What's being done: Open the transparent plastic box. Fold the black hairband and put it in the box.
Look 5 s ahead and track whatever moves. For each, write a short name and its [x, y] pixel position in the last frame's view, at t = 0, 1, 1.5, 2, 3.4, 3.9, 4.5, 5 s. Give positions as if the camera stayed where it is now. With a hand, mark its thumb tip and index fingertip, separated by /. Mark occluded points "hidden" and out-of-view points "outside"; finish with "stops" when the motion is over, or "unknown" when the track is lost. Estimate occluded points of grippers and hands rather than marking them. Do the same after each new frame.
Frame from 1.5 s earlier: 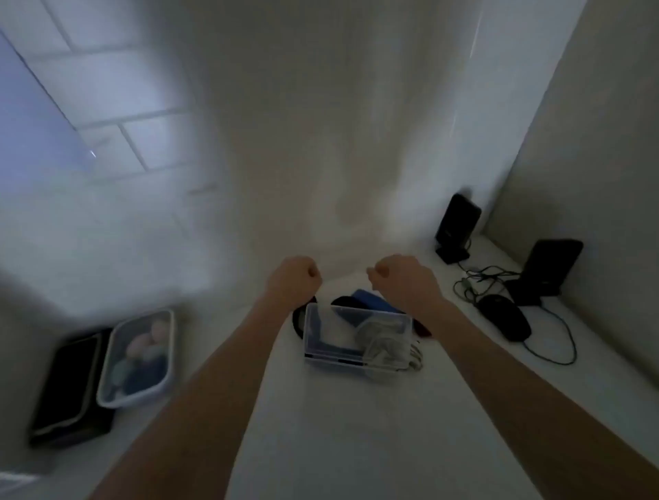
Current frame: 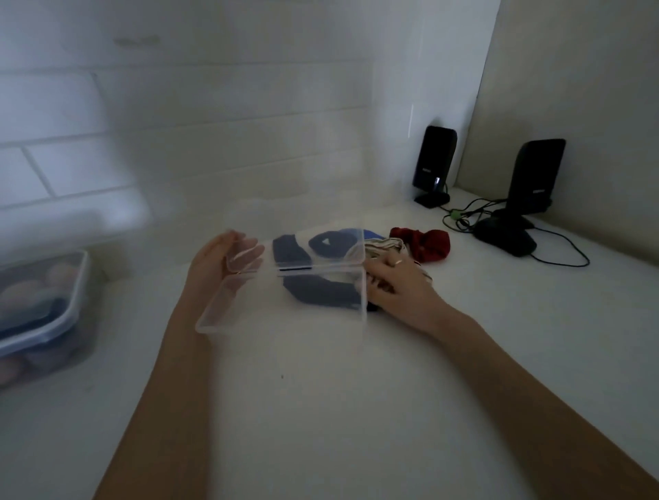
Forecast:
transparent plastic box: [290, 292] [342, 295] [350, 326] stops
black hairband: [325, 292] [409, 229] [364, 271] [352, 278] [346, 260] [356, 263] [342, 267] [340, 265]
left hand: [235, 232]/[243, 238] [286, 231]/[281, 229] [352, 258]/[356, 221] [354, 270]/[332, 248] [360, 257]/[367, 254] [361, 269]/[370, 268] [338, 249]/[361, 244] [334, 239]/[356, 243]
right hand: [361, 285]/[353, 265] [414, 197]/[411, 208] [365, 219]/[349, 213] [365, 262]/[363, 217] [333, 254]/[329, 236] [351, 234]/[333, 228] [352, 259]/[334, 246] [358, 266]/[335, 257]

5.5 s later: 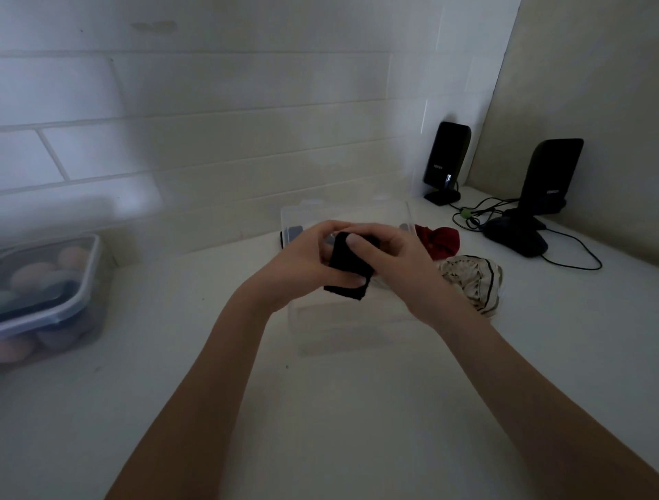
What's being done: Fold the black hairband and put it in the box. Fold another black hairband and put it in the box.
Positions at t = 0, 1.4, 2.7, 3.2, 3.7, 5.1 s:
black hairband: [350, 265] [304, 329] [300, 324] stops
black hairband: hidden [329, 237] [329, 237] [329, 237] [334, 226] [303, 195]
left hand: [360, 285]/[362, 234] [308, 261]/[307, 261] [274, 239]/[284, 251] [262, 238]/[270, 250] [270, 237]/[276, 252] [354, 245]/[345, 208]
right hand: [351, 239]/[340, 233] [307, 328]/[335, 331] [298, 286]/[302, 279] [392, 228]/[382, 219] [384, 222]/[376, 224] [315, 213]/[328, 190]

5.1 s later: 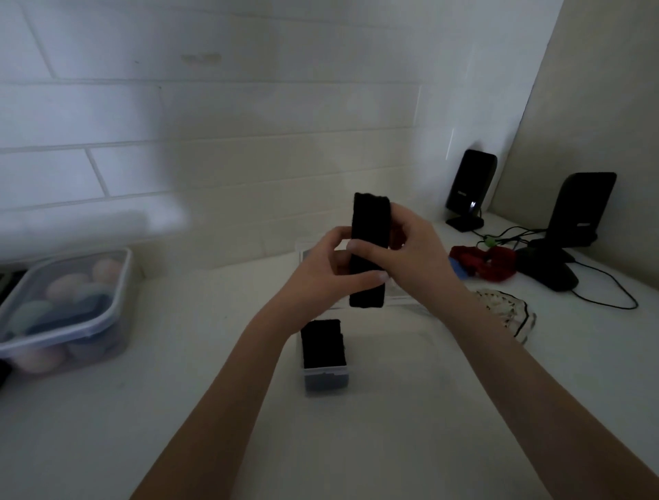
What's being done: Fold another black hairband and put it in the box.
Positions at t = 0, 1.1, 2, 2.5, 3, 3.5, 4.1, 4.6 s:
black hairband: [370, 249] [402, 254] [344, 240] [345, 244] [350, 244] [355, 245] [373, 264] [370, 342]
left hand: [385, 276]/[375, 237] [385, 280]/[395, 269] [311, 215]/[338, 222] [339, 247]/[352, 231] [346, 249]/[361, 234] [367, 262]/[369, 236] [374, 271]/[376, 259] [334, 338]/[346, 322]
right hand: [346, 241]/[359, 218] [405, 192]/[371, 214] [355, 262]/[345, 248] [349, 243]/[351, 248] [354, 237]/[357, 241] [361, 236]/[378, 226] [369, 234]/[376, 240] [359, 320]/[356, 312]

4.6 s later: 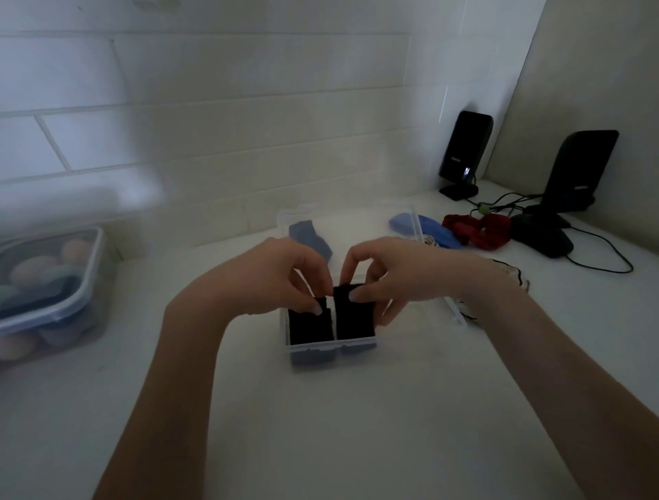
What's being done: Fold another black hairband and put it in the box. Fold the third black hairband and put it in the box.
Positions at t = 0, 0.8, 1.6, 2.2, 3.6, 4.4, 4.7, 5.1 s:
black hairband: [354, 315] [342, 323] [346, 326] [348, 321] stops
black hairband: [310, 238] [310, 238] [310, 238] [310, 238] [244, 214] [356, 235] [366, 243] [352, 230]
left hand: [319, 313]/[331, 296] [321, 324]/[332, 303] [340, 310]/[317, 314] [336, 314]/[335, 312] [252, 181]/[243, 190] [347, 198]/[361, 211] [375, 255]/[390, 242] [362, 217]/[377, 222]
right hand: [346, 294]/[343, 286] [347, 329]/[336, 308] [342, 327]/[329, 305] [353, 332]/[333, 297] [362, 259]/[356, 263] [362, 189]/[368, 198] [360, 195]/[368, 182] [341, 233]/[336, 229]

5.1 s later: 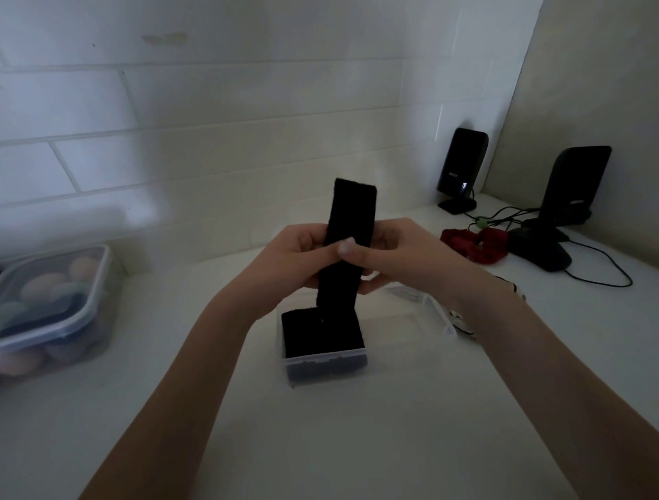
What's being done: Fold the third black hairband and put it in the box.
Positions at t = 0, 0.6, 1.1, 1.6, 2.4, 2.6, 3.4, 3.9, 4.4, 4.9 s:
black hairband: [347, 247] [356, 210] [332, 230] [332, 230] [346, 233] [343, 223] [355, 254] [370, 251] [382, 332] [372, 335]
left hand: [355, 236]/[371, 240] [342, 241]/[341, 214] [328, 205]/[360, 214] [337, 224]/[362, 219] [344, 253]/[368, 227] [361, 243]/[371, 219] [375, 260]/[384, 262] [369, 268]/[365, 261] [331, 327]/[345, 325] [342, 337]/[342, 333]
right hand: [336, 251]/[331, 247] [353, 228]/[337, 219] [338, 269]/[322, 240] [334, 260]/[325, 240] [337, 235]/[348, 234] [332, 232]/[371, 223] [343, 231]/[334, 228] [360, 218]/[352, 217] [372, 323]/[367, 314] [373, 323]/[361, 312]

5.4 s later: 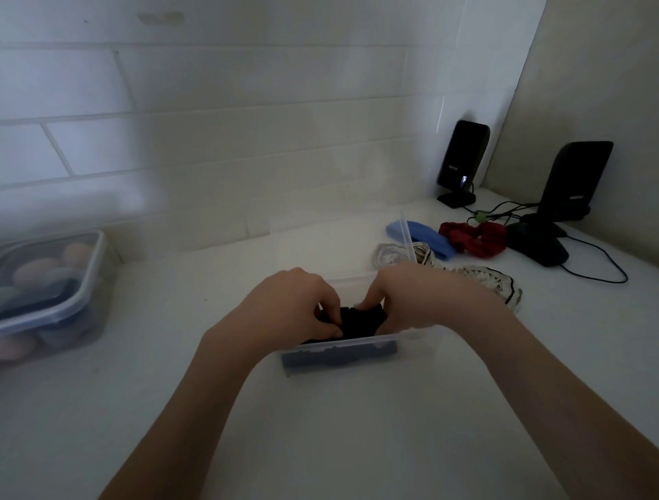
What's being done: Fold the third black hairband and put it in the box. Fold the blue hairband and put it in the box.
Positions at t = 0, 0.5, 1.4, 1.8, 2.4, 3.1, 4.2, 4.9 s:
blue hairband: [421, 236] [421, 236] [421, 236] [421, 236] [426, 207] [366, 268] [354, 262] [362, 277]
left hand: [341, 328]/[340, 324] [343, 336]/[342, 324] [325, 284]/[324, 293] [317, 269]/[312, 285] [323, 252]/[326, 264] [373, 250]/[378, 235] [358, 253]/[369, 240] [347, 237]/[349, 218]
right hand: [366, 331]/[351, 315] [356, 340]/[350, 327] [398, 252]/[372, 254] [418, 246]/[425, 223] [443, 196]/[428, 206] [369, 253]/[370, 212] [364, 271]/[360, 278] [363, 263]/[365, 273]

